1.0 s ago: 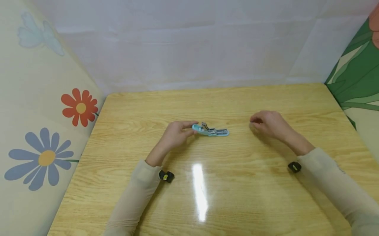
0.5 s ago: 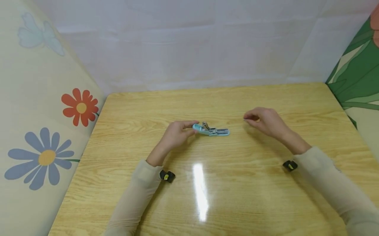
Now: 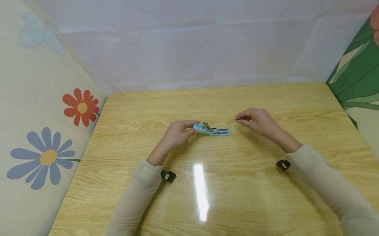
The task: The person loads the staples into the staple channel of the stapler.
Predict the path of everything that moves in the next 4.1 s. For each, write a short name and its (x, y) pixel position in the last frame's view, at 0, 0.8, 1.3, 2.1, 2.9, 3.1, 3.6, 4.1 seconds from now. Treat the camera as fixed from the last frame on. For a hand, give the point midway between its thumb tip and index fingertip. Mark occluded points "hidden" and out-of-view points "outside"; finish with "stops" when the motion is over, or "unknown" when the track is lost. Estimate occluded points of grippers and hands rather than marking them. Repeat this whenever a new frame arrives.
small strip of staples: (237, 121) (226, 123) (224, 128) (222, 130) stops
right hand: (224, 120) (214, 124) (212, 127) (212, 130) stops

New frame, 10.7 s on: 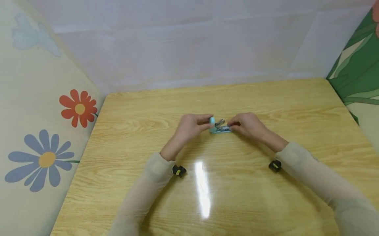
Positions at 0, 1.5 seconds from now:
left hand: (201, 121) (213, 125)

